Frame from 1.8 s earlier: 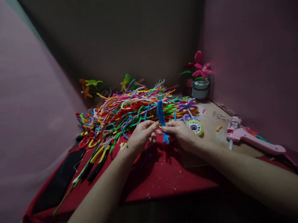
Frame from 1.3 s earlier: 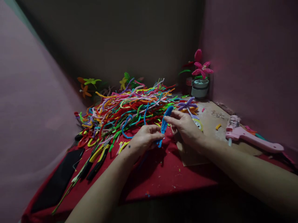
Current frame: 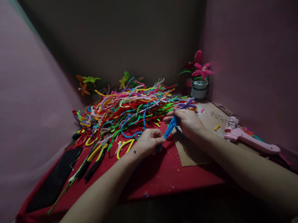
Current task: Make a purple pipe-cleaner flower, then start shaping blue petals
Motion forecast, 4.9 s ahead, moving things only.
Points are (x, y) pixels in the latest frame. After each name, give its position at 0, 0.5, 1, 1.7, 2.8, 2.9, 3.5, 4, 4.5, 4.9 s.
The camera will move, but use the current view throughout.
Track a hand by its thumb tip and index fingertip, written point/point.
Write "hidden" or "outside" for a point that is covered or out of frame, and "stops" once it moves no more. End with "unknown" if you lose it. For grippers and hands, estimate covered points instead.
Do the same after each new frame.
folded blue pipe-cleaner petal: (170, 128) (170, 128) (169, 120) (173, 125) (171, 114) stops
long blue pipe cleaner: (144, 119) (144, 119) (144, 119) (149, 136) (183, 157) (184, 157) (175, 140) (173, 141) (175, 142) (176, 146)
left hand: (168, 140)/(163, 142) (167, 139)/(163, 142) (170, 129)/(165, 133) (149, 127)/(146, 132) (129, 117)/(130, 113) (128, 116)/(128, 112) (160, 128)/(162, 129) (160, 132)/(162, 136) (160, 132)/(163, 135) (158, 131)/(160, 132)
right hand: (173, 107)/(171, 114) (171, 110)/(169, 114) (190, 99)/(179, 99) (166, 119)/(161, 123) (165, 124)/(159, 123) (166, 125)/(159, 123) (162, 128)/(159, 121) (160, 128)/(160, 126) (159, 126)/(162, 128) (161, 124)/(163, 127)

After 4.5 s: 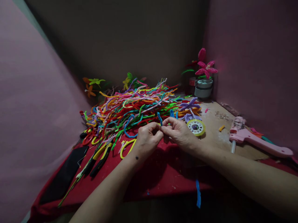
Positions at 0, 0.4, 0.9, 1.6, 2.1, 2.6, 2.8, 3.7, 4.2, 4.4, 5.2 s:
long blue pipe cleaner: (176, 142) (177, 147) (186, 157) (187, 159) (185, 164) (184, 162) (184, 162) (197, 159) (196, 160) (190, 161) (186, 158)
curved blue pipe cleaner: (127, 135) (127, 135) (127, 135) (127, 135) (142, 128) (161, 141) stops
red and yellow handled scissors: (129, 146) (129, 146) (141, 142) (134, 147) (136, 134) (140, 132) (150, 135) (150, 139) (143, 130) (145, 129) (138, 125)
left hand: (162, 132)/(164, 135) (159, 131)/(161, 132) (141, 142)/(140, 144) (136, 154)/(137, 148) (140, 144)/(141, 137) (148, 137)/(150, 127) (149, 140)/(152, 129) (145, 143)/(152, 131) (157, 137)/(155, 127) (162, 133)/(156, 126) (153, 129)/(149, 119)
right hand: (160, 126)/(163, 128) (162, 124)/(165, 127) (162, 125)/(165, 125) (164, 125)/(168, 124) (164, 125)/(168, 124) (165, 123)/(169, 122) (166, 122)/(168, 121) (163, 128)/(168, 128) (160, 130)/(163, 133) (157, 133)/(161, 136) (155, 136)/(158, 140)

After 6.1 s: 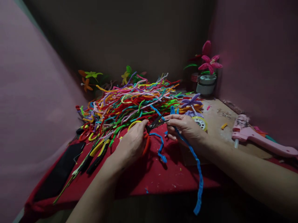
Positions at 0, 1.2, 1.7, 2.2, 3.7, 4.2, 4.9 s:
long blue pipe cleaner: (191, 149) (193, 149) (193, 149) (193, 149) (171, 156) (163, 160) (159, 156)
red and yellow handled scissors: (147, 130) (148, 129) (148, 129) (149, 129) (146, 127) (144, 125) (146, 127)
left hand: (142, 135)/(149, 122) (142, 134)/(147, 120) (143, 133)/(147, 121) (144, 134)/(147, 123) (161, 132)/(156, 122) (159, 131)/(154, 121) (152, 134)/(153, 122)
right hand: (165, 122)/(164, 121) (166, 127)/(161, 121) (166, 128)/(162, 123) (166, 127)/(171, 129) (157, 133)/(161, 137) (159, 130)/(162, 134) (163, 125)/(163, 126)

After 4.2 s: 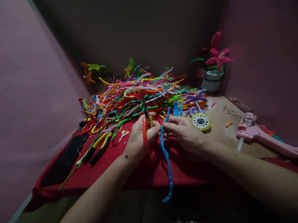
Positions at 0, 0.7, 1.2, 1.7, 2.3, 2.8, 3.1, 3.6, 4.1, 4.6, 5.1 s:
long blue pipe cleaner: (166, 154) (162, 150) (176, 155) (178, 152) (181, 156) (176, 157) (165, 155) (173, 157) (161, 146) (159, 125) (162, 125)
red and yellow handled scissors: (147, 119) (149, 121) (152, 131) (152, 130) (153, 131) (143, 123) (149, 122) (154, 123) (151, 123) (146, 120) (147, 121)
left hand: (163, 125)/(157, 115) (155, 128)/(156, 116) (149, 137)/(159, 123) (146, 135)/(156, 124) (147, 137)/(157, 126) (152, 133)/(153, 123) (166, 133)/(165, 124) (169, 133)/(170, 129) (164, 129)/(166, 137) (158, 129)/(160, 124) (160, 130)/(162, 126)
right hand: (163, 125)/(165, 129) (166, 119)/(167, 120) (169, 120)/(170, 120) (169, 122)/(171, 121) (171, 126)/(174, 124) (169, 123)/(171, 121) (167, 119)/(171, 118) (168, 117)/(174, 114) (165, 119)/(165, 118) (172, 109)/(171, 109) (168, 114)/(165, 117)

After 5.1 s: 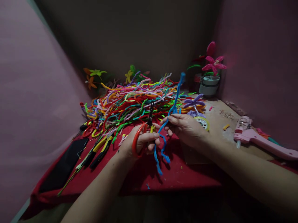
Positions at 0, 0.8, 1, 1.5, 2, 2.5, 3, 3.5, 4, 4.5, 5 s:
long blue pipe cleaner: (162, 128) (183, 124) (182, 125) (175, 128) (182, 112) (182, 112) (182, 111) (176, 117) (177, 118) (174, 122) (177, 115)
curved blue pipe cleaner: (164, 139) (164, 139) (164, 139) (170, 128) (172, 114) (173, 114) (173, 115) (177, 129) (177, 128) (177, 129) (185, 134)
red and yellow handled scissors: (148, 125) (131, 132) (136, 132) (129, 141) stops
left hand: (160, 134)/(162, 130) (130, 137)/(132, 130) (139, 133)/(140, 129) (157, 127)/(156, 131) (144, 125)/(142, 131) (147, 133)/(143, 139) (143, 127)/(144, 127) (145, 129)/(148, 130) (144, 126)/(148, 128) (146, 127)/(146, 126) (154, 126)/(154, 126)
right hand: (167, 118)/(165, 121) (172, 112)/(172, 116) (173, 111)/(171, 115) (161, 125)/(162, 129) (174, 109)/(173, 116) (173, 110)/(174, 117) (174, 115)/(175, 124) (174, 121)/(162, 141) (165, 128)/(163, 131) (164, 130)/(164, 134) (167, 120)/(160, 128)

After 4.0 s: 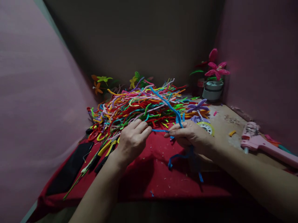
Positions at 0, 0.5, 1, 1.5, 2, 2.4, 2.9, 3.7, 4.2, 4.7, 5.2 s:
long blue pipe cleaner: (181, 124) (178, 128) (181, 121) (177, 127) (177, 125) (176, 125) (179, 125) (180, 126) (181, 125) (183, 124) (188, 122)
curved blue pipe cleaner: (182, 134) (181, 135) (190, 140) (182, 156) (188, 150) (188, 151) (188, 153) (191, 150) (192, 149) (190, 149) (179, 152)
red and yellow handled scissors: (133, 146) (133, 146) (133, 146) (133, 146) (138, 138) (137, 137) (131, 139) (150, 138) (150, 139) (144, 131) (164, 127)
left hand: (148, 131)/(152, 133) (150, 132)/(150, 131) (158, 132)/(158, 132) (143, 126)/(142, 127) (131, 141)/(131, 140) (131, 139)/(131, 139) (131, 144)/(134, 134) (140, 141)/(145, 131) (139, 145)/(146, 135) (148, 140)/(148, 131) (176, 136)/(171, 130)
right hand: (169, 134)/(167, 137) (168, 135)/(168, 140) (171, 125)/(164, 134) (167, 138)/(171, 139) (167, 135)/(168, 135) (167, 136)/(169, 135) (169, 135)/(169, 133) (170, 136)/(168, 131) (169, 136)/(170, 131) (170, 131)/(169, 130) (173, 123)/(176, 124)

